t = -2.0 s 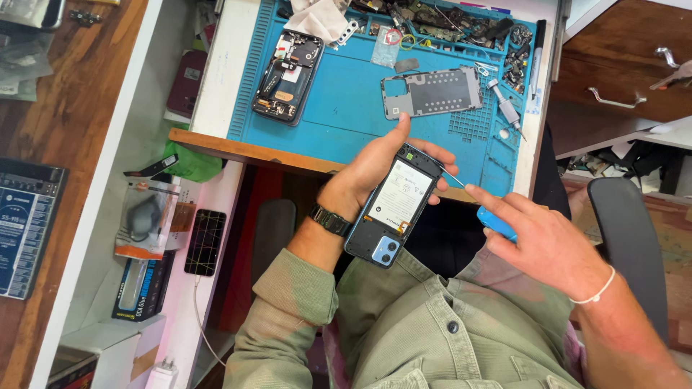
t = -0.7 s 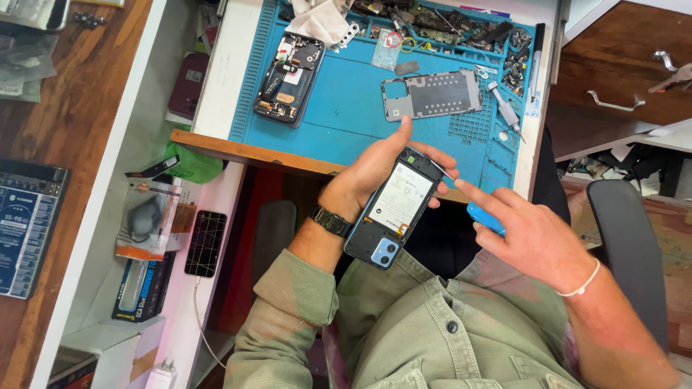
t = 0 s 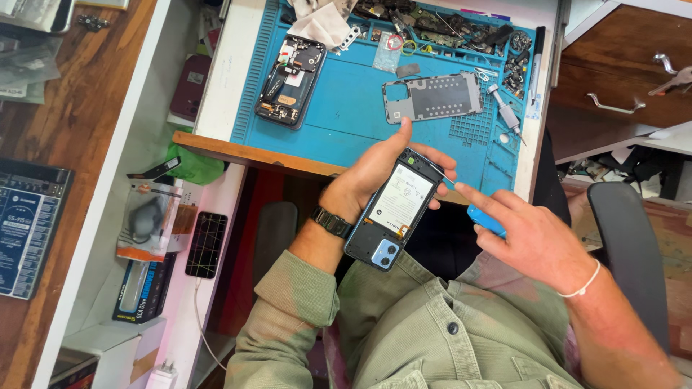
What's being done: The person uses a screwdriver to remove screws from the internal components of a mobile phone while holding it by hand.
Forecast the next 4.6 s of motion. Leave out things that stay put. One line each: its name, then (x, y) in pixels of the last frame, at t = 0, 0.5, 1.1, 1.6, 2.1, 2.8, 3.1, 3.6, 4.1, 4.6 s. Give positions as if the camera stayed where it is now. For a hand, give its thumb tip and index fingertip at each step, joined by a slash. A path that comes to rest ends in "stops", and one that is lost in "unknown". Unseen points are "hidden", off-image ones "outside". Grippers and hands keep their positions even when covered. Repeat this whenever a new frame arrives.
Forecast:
blue phone with exposed battery: (395, 210) (394, 208) (393, 209) (394, 210) (394, 210) (397, 210) (418, 211) (441, 233) (507, 299) (481, 267)
blue electric screwdriver: (486, 220) (483, 218) (482, 218) (478, 217) (474, 216) (478, 216) (484, 227) (495, 254) (625, 248) (610, 256)
left hand: (405, 117)/(449, 165) (404, 116)/(450, 164) (405, 117)/(450, 166) (401, 118)/(450, 165) (400, 117)/(452, 167) (402, 118)/(453, 170) (451, 163)/(455, 168) (467, 176)/(469, 178) (541, 295)/(520, 291) (509, 280)/(502, 270)
right hand: (481, 235)/(461, 182) (477, 233)/(459, 180) (478, 233)/(455, 179) (472, 231)/(453, 183) (468, 229)/(453, 180) (470, 230)/(457, 182) (474, 243)/(466, 188) (493, 276)/(469, 216) (645, 267)/(605, 197) (619, 273)/(584, 209)

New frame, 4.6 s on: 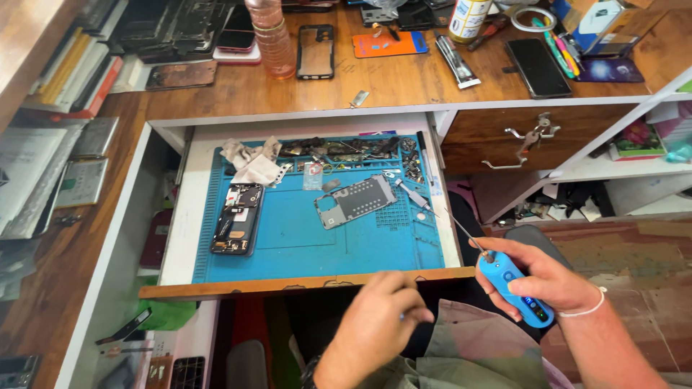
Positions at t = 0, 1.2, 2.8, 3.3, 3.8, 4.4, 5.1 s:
blue phone with exposed battery: (404, 318) (347, 286) (367, 269) (371, 268) (361, 268) (355, 289) (350, 296)
blue electric screwdriver: (505, 277) (420, 272) hidden hidden (423, 222) (429, 276) (420, 283)
left hand: (430, 323)/(420, 315) (326, 206)/(373, 237) (350, 193)/(386, 229) (354, 193)/(392, 226) (347, 193)/(379, 227) (337, 206)/(374, 241) (334, 214)/(378, 241)
right hand: (514, 289)/(476, 245) (416, 288)/(386, 245) unknown

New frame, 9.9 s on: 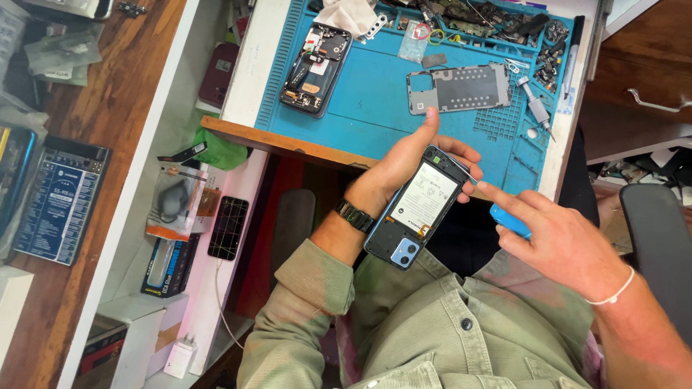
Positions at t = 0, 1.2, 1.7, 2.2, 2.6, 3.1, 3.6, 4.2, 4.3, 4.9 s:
blue phone with exposed battery: (417, 206) (418, 208) (417, 207) (417, 206) (417, 207) (419, 207) (419, 207) (419, 208) (420, 208) (448, 197)
left hand: (430, 109)/(475, 160) (428, 110)/(475, 161) (428, 108)/(476, 160) (429, 109)/(476, 161) (429, 109)/(478, 162) (428, 111)/(474, 159) (428, 110)/(474, 159) (428, 111)/(475, 160) (429, 112)/(475, 160) (404, 110)/(457, 112)
right hand: (500, 236)/(483, 184) (496, 232)/(477, 183) (495, 231)/(478, 182) (499, 234)/(479, 183) (498, 232)/(479, 182) (500, 234)/(484, 182) (499, 237)/(482, 186) (497, 235)/(480, 183) (495, 232)/(482, 179) (478, 234)/(494, 193)

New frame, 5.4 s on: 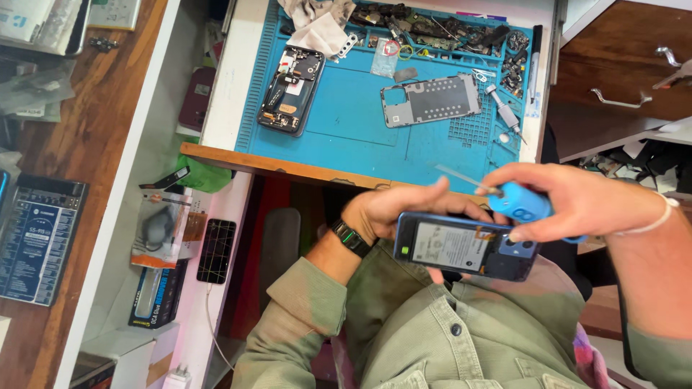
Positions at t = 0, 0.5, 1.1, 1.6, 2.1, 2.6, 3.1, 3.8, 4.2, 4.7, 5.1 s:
blue phone with exposed battery: (465, 245) (460, 198) (348, 119) (341, 119) (344, 120) (344, 121) (340, 120) (331, 124) (335, 123) stops
blue electric screwdriver: (521, 203) (566, 152) (431, 244) (416, 244) (424, 234) (421, 238) (413, 242) (401, 237) (405, 235) (405, 233) (399, 233)
left hand: (441, 175)/(485, 225) (443, 170)/(476, 170) (291, 109)/(352, 77) (288, 109)/(351, 79) (292, 109)/(353, 80) (291, 109)/(353, 78) (288, 113)/(347, 79) (281, 131)/(331, 86) (284, 131)/(337, 85) (288, 131)/(341, 86) (290, 131)/(342, 85)
right hand: (515, 239)/(483, 191) (542, 151)/(570, 109) (426, 252)/(411, 204) (410, 252)/(394, 205) (415, 243)/(402, 196) (413, 245)/(398, 199) (406, 251)/(389, 204) (395, 245)/(384, 197) (397, 244)/(389, 195) (397, 243)/(388, 194) (392, 242)/(383, 193)

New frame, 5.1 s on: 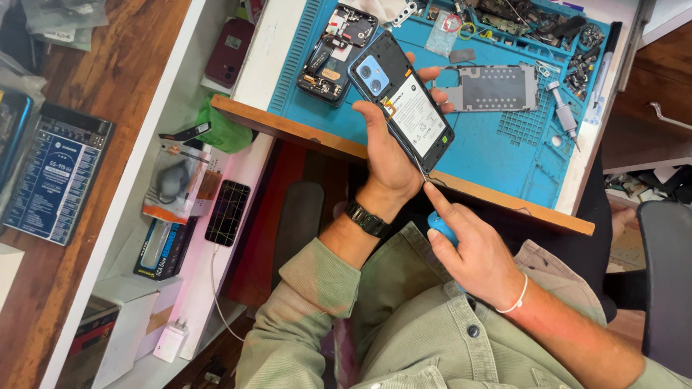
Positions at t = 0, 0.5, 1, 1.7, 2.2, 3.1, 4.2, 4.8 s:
blue phone with exposed battery: (401, 102) (401, 102) (402, 102) (427, 119) (456, 154) (454, 163) stops
blue electric screwdriver: (441, 227) (434, 224) (431, 217) (445, 217) (483, 214) (475, 221) stops
left hand: (349, 102)/(409, 60) (349, 105)/(410, 60) (351, 106)/(412, 61) (393, 86)/(445, 69) (448, 106)/(490, 100) (461, 115)/(500, 111) (461, 114)/(499, 108) (457, 118)/(498, 118)
right hand: (432, 235)/(431, 183) (425, 231)/(424, 177) (421, 224)/(420, 169) (435, 225)/(435, 167) (473, 224)/(466, 170) (466, 227)/(461, 177) (464, 232)/(457, 181) (467, 231)/(457, 183)

